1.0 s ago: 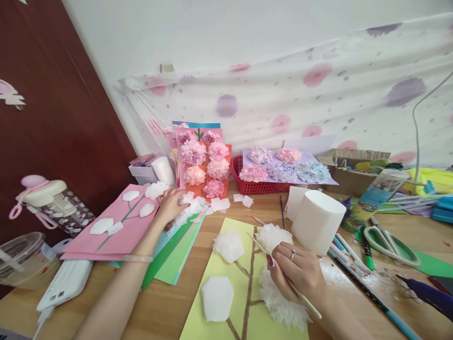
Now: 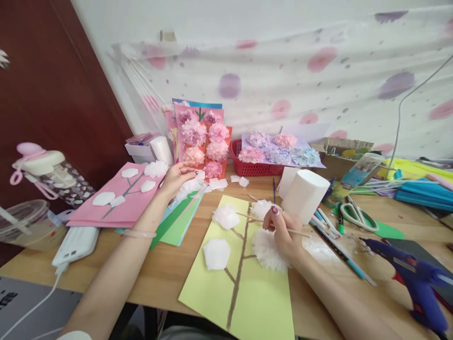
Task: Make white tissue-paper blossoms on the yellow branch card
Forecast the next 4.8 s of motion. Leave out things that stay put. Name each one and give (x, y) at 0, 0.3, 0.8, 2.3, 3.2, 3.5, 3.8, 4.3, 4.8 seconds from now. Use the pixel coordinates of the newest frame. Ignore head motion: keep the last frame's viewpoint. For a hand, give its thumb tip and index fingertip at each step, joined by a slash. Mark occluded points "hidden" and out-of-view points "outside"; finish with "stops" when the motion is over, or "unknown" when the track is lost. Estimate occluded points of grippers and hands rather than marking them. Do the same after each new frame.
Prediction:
thin wooden stick: (273, 224) (261, 222) (258, 214) (240, 202) (269, 214) (270, 216) (270, 216) (271, 217) (270, 222)
small white tissue square: (198, 175) (214, 198) (224, 209) (223, 212) hidden hidden hidden hidden hidden
left hand: (198, 176)/(195, 165) (213, 198)/(213, 184) (225, 213)/(227, 198) (216, 233)/(222, 196) (197, 184)/(196, 187) (190, 175)/(191, 174) (191, 172)/(192, 168) (192, 181)/(194, 175) (197, 182)/(196, 182)
right hand: (271, 211)/(267, 231) (264, 205)/(259, 228) (261, 198)/(256, 218) (240, 179)/(240, 204) (268, 212)/(263, 218) (268, 213)/(265, 220) (269, 212)/(264, 218) (268, 214)/(263, 220) (266, 218)/(262, 224)

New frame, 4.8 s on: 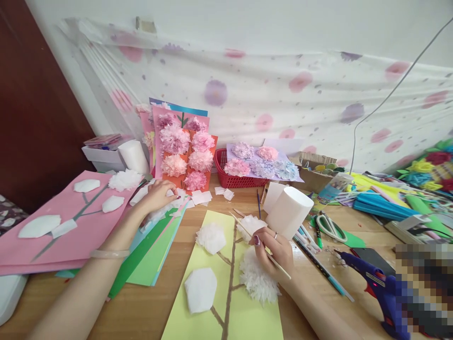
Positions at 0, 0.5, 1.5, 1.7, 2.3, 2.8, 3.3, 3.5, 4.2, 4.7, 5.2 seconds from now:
thin wooden stick: (260, 246) (250, 224) (249, 224) (250, 224) (261, 220) (255, 227) (257, 223) (255, 223) (257, 224) (257, 227) (253, 228)
small white tissue square: (177, 196) (210, 209) (221, 213) (222, 213) (224, 212) (226, 218) (226, 212) (224, 213) (229, 216) (227, 217) (222, 221)
left hand: (177, 196)/(176, 196) (210, 210)/(211, 201) (219, 211)/(217, 197) (219, 211)/(218, 198) (220, 215)/(221, 203) (228, 219)/(226, 216) (230, 218)/(227, 212) (229, 219)/(228, 211) (230, 221)/(229, 207) (231, 219)/(230, 206) (227, 220)/(227, 207)
right hand: (257, 241)/(252, 249) (268, 219)/(260, 230) (273, 217)/(267, 229) (274, 216)/(267, 228) (285, 215)/(277, 228) (277, 216)/(270, 229) (281, 216)/(274, 229) (278, 215)/(272, 229) (278, 217)/(276, 230) (278, 217)/(275, 231) (273, 218)/(267, 231)

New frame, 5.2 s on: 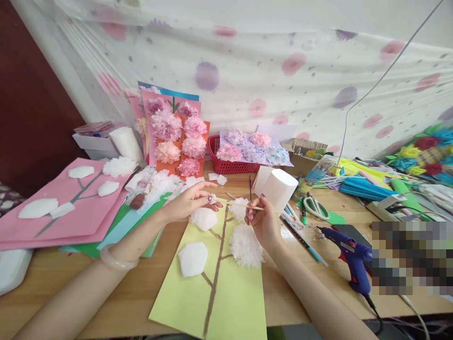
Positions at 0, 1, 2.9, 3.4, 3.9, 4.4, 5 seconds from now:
thin wooden stick: (241, 205) (226, 217) (195, 206) (222, 208) hidden hidden (242, 210)
small white tissue square: (212, 199) (197, 213) hidden hidden hidden hidden hidden
left hand: (216, 197)/(217, 187) (193, 218)/(196, 210) unknown
right hand: (259, 195)/(254, 207) (236, 201)/(228, 217) (187, 180)/(195, 207) (247, 182)/(234, 206) unknown

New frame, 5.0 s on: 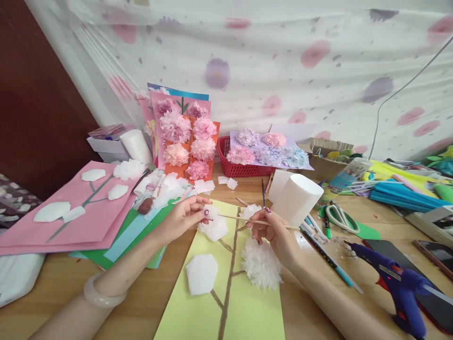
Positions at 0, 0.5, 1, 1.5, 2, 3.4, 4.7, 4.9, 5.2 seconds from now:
thin wooden stick: (256, 222) (255, 228) (250, 228) (248, 229) (251, 224) (244, 238) (208, 228) (200, 215) (206, 220)
small white tissue square: (211, 212) (216, 223) (218, 225) (218, 228) (217, 224) (204, 225) stops
left hand: (210, 211)/(210, 204) (213, 224)/(214, 216) (217, 228)/(220, 220) (220, 229)/(224, 225) (219, 229)/(222, 221) (199, 227)/(206, 213) (198, 236)/(210, 214) (200, 238)/(210, 214) (200, 247)/(214, 212)
right hand: (264, 209)/(252, 221) (264, 211)/(253, 228) (266, 209)/(257, 228) (264, 210)/(255, 229) (270, 207)/(261, 224) (253, 223)/(244, 239) (204, 203)/(212, 226) (191, 195)/(200, 214) (199, 198)/(208, 222)

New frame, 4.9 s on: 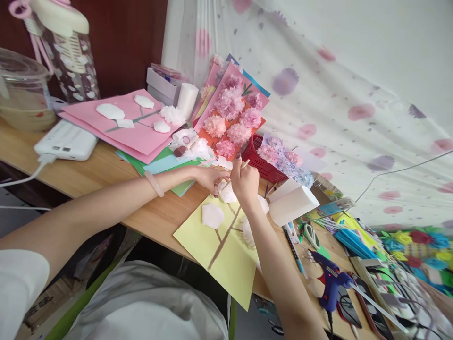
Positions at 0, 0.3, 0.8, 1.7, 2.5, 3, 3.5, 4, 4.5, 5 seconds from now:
thin wooden stick: (234, 176) (242, 180) (275, 232) (280, 249) (289, 259) (297, 228) (262, 233) (256, 230) (261, 228) (251, 223)
yellow branch card: (227, 230) (227, 230) (227, 230) (245, 220) (246, 226) stops
small white tissue square: hidden hidden hidden hidden hidden (233, 177) (232, 194) (230, 196) (231, 193) (226, 193)
left hand: (218, 195)/(231, 182) (215, 200)/(233, 184) (213, 158)/(216, 157) (204, 150)/(205, 149) (208, 146)/(206, 146) (232, 183)/(234, 176) (228, 198)/(235, 191) (224, 198)/(237, 195) (225, 192)/(232, 187) (217, 203)/(232, 179)
right hand: (238, 158)/(232, 175) (248, 161)/(240, 182) (255, 233)/(247, 223) (273, 257)/(259, 244) (274, 267)/(268, 256) (318, 243)/(282, 227) (278, 227)/(254, 240) (273, 225)/(247, 237) (280, 224)/(253, 235) (266, 216)/(244, 228)

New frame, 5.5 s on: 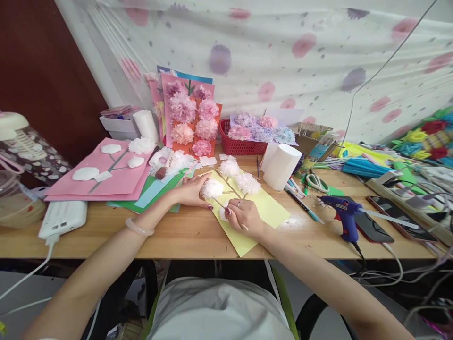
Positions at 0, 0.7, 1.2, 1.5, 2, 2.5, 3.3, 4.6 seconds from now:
thin wooden stick: (231, 213) (243, 212) (247, 209) (249, 210) (251, 204) (245, 204) (254, 218) (234, 207)
small white tissue square: hidden hidden hidden hidden (192, 164) (211, 190) (219, 188) hidden
left hand: (212, 208)/(213, 175) (210, 207)/(211, 172) (177, 165)/(178, 157) (176, 166)/(178, 152) (188, 166)/(185, 151) (210, 187)/(211, 173) (220, 194)/(218, 183) unknown
right hand: (228, 209)/(229, 220) (247, 208)/(243, 223) (253, 201)/(246, 218) (255, 200)/(248, 217) (259, 194)/(249, 212) (251, 193)/(242, 211) (258, 207)/(250, 224) (234, 201)/(231, 214)

